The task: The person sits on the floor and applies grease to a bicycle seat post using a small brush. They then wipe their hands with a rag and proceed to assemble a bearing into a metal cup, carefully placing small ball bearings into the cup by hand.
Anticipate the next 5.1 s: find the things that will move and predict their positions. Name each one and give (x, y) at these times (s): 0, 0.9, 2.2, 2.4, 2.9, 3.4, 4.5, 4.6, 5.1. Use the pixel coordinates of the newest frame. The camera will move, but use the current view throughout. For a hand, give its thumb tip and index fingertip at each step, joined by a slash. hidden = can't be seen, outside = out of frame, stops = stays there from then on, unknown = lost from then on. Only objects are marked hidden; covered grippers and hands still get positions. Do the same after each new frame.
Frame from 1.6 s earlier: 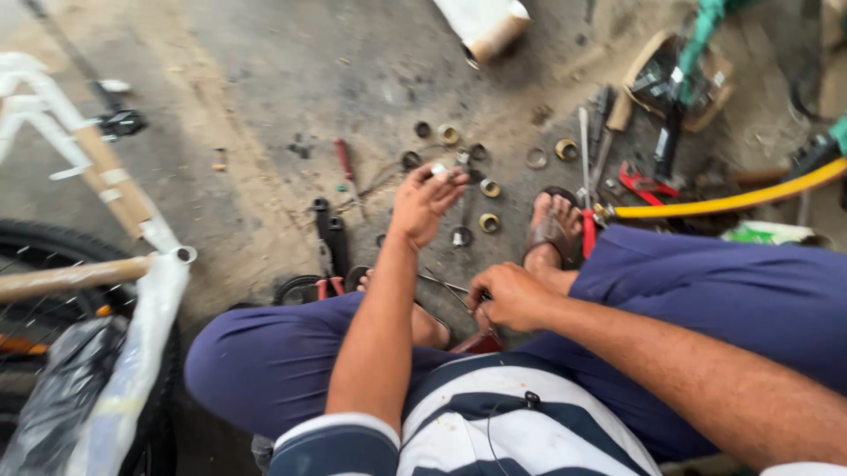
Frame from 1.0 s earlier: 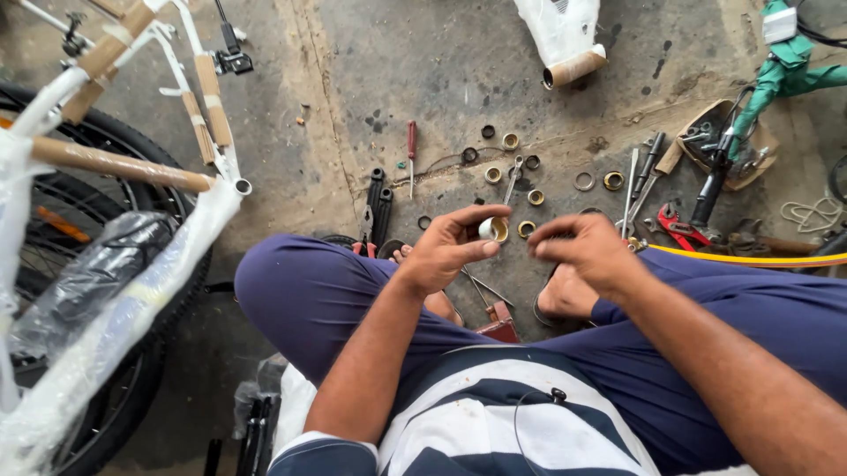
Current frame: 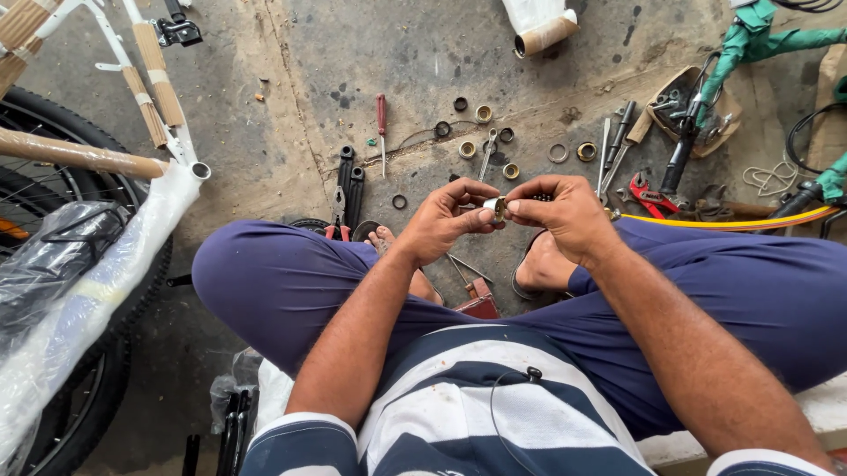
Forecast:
left hand: (488, 212)/(496, 195) (488, 215)/(496, 198) (486, 213)/(494, 200) (486, 213)/(492, 201) (487, 216)/(498, 201) (486, 213)/(495, 203) (486, 212)/(497, 204) (486, 212)/(497, 205) (484, 211)/(499, 212)

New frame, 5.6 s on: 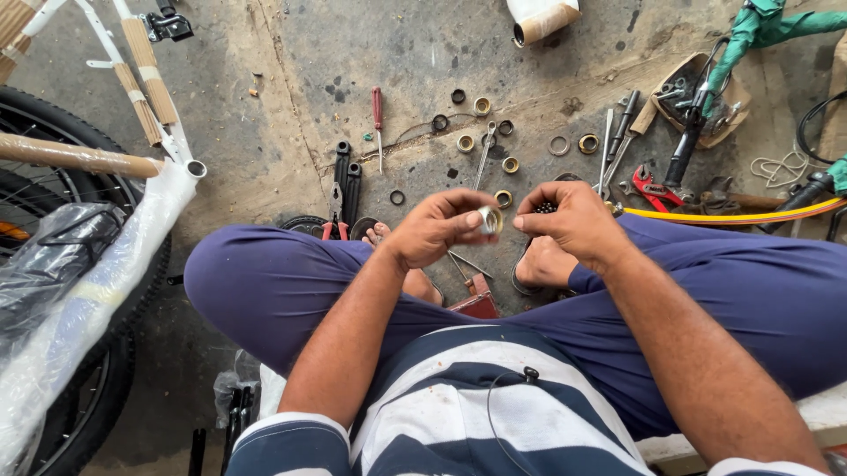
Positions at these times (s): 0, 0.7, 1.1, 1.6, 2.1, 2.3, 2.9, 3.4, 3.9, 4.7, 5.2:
silver threaded bearing cup: (490, 221) (458, 145) (457, 152) (456, 160) stops
silver threaded bearing cup: (464, 143) (464, 143) (478, 122) (468, 202) (485, 221) (487, 223) (490, 225) (489, 230) stops
handful of small steel ball bearings: (544, 208) (501, 247) (498, 240) (513, 224) (533, 204) (530, 204) (537, 205) (536, 209) stops
left hand: (478, 216)/(494, 204) (472, 156)/(459, 126) (492, 127)/(476, 111) (477, 218)/(470, 183) (487, 235)/(489, 207) (487, 236)/(486, 210) (485, 232)/(495, 210) (484, 229)/(489, 216) (482, 234)/(493, 217) (476, 222)/(488, 220) (477, 226)/(487, 216)
right hand: (517, 227)/(519, 221) (490, 258)/(491, 256) (492, 249)/(484, 245) (516, 198)/(501, 191) (507, 216)/(497, 205) (501, 224)/(499, 212) (509, 220)/(502, 211) (509, 228)/(502, 216) (515, 222)/(503, 213) (501, 234)/(506, 222) (507, 229)/(500, 218)

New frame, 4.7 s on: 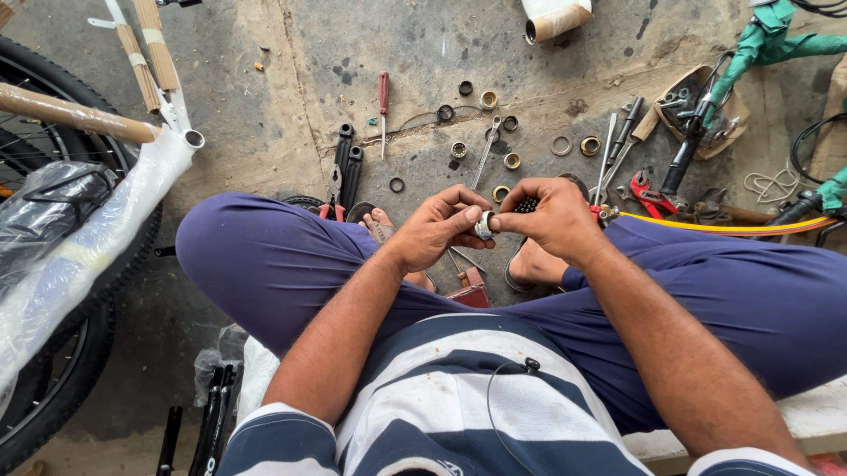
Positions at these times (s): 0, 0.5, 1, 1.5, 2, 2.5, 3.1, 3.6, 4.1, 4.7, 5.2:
silver threaded bearing cup: (484, 225) (485, 221) (485, 222) (486, 221) (486, 224) (485, 226) (483, 227) (487, 224) (487, 236) (491, 173) (490, 172)
left hand: (476, 208)/(487, 208) (477, 212)/(487, 204) (477, 212)/(489, 208) (476, 210)/(487, 207) (475, 211)/(488, 210) (475, 213)/(488, 212) (471, 211)/(488, 210) (470, 213)/(492, 213) (472, 222)/(495, 227) (479, 185)/(495, 170) (514, 159)/(520, 154)
right hand: (499, 223)/(505, 211) (507, 217)/(499, 207) (503, 217)/(508, 208) (506, 218)/(499, 208) (505, 219)/(502, 210) (497, 226)/(498, 215) (496, 222)/(500, 213) (508, 220)/(501, 211) (503, 232)/(505, 221) (484, 283)/(475, 283) (480, 277)/(472, 275)

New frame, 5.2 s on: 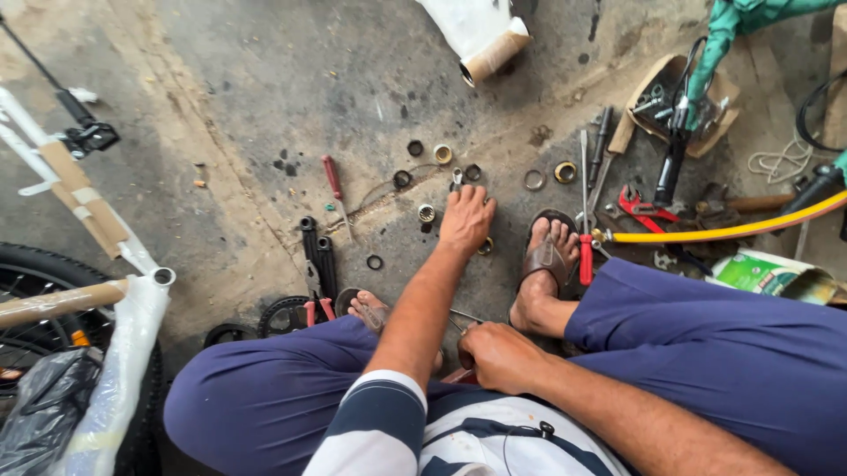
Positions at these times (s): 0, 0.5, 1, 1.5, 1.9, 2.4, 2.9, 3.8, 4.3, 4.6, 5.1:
silver threaded bearing cup: (472, 222) (453, 235) (447, 332) (453, 338) (457, 341) stops
handful of small steel ball bearings: hidden hidden (497, 303) (496, 313) (498, 311) (497, 313) (496, 316) (498, 313) (503, 324) (497, 316) (502, 325)
left hand: (488, 210)/(494, 201) (453, 250)/(453, 216) (448, 343)/(446, 306) (447, 346)/(449, 314) (448, 346)/(455, 316) stops
right hand: (481, 366)/(472, 365) (481, 331)/(468, 325) (472, 319)/(459, 309) (472, 336)/(464, 320) (473, 334)/(471, 320) (479, 338)/(464, 327) (474, 340)/(474, 324) (477, 335)/(479, 320) (479, 345)/(466, 332) (475, 340)/(477, 323) (480, 344)/(469, 332)

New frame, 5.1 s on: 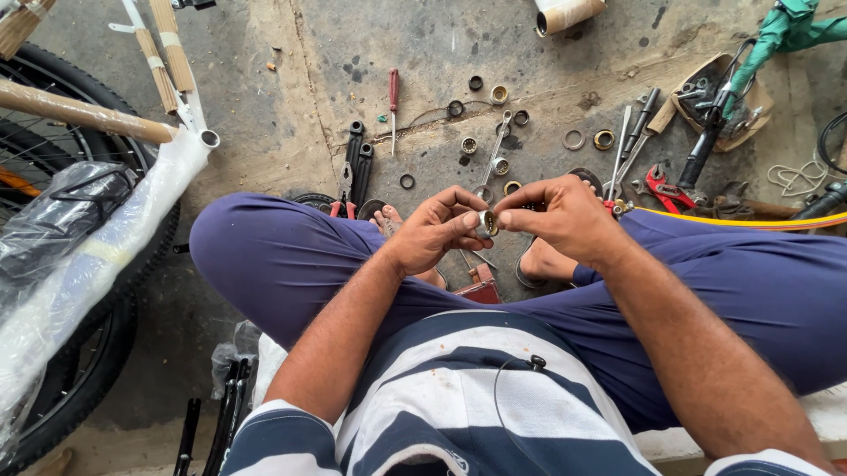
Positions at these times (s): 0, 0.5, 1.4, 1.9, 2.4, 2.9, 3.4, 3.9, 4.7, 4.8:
silver threaded bearing cup: (486, 223) (485, 228) (485, 241) (508, 193) (524, 161) stops
silver threaded bearing cup: (499, 94) (499, 94) (499, 94) (499, 94) (499, 94) (499, 94) (500, 94) (509, 98) (478, 208) (479, 210)
handful of small steel ball bearings: (532, 206) (527, 209) (530, 212) hidden hidden hidden hidden (502, 215) (530, 199) (529, 200)
left hand: (474, 215)/(484, 207) (471, 213)/(484, 214) (476, 221)/(490, 227) (500, 182)/(511, 158) (530, 150)/(541, 135) (453, 82)/(448, 75) (497, 97)/(506, 81) (509, 119)/(514, 82) (472, 214)/(479, 196) (472, 215)/(479, 197)
right hand: (507, 220)/(498, 211) (498, 224)/(496, 214) (500, 232)/(513, 219) (496, 282)/(486, 278) (490, 261)/(488, 261) (499, 254)/(494, 254) (494, 255)/(494, 256) (494, 231)/(486, 222) (501, 210)/(489, 201) (500, 211)/(488, 200)

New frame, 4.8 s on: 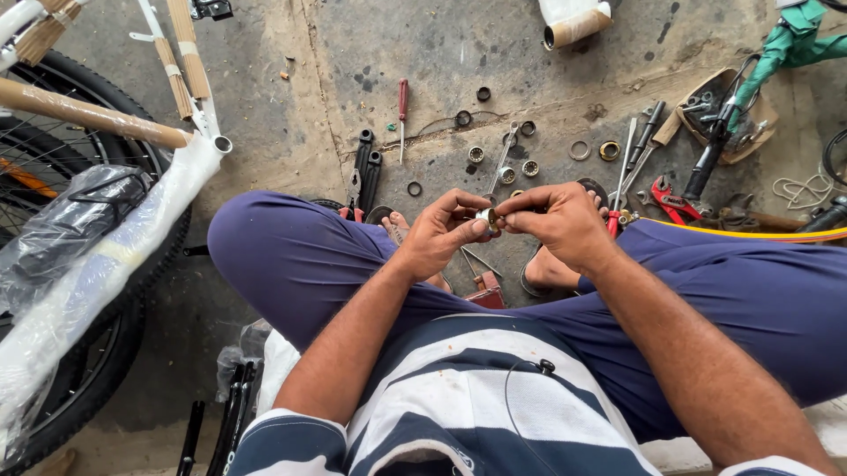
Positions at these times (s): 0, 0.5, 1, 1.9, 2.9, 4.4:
right hand: (508, 219)/(497, 209) (515, 214)/(506, 203) (507, 223)/(498, 212) (510, 223)/(503, 215) (518, 245)/(510, 239) (510, 229)/(503, 219)

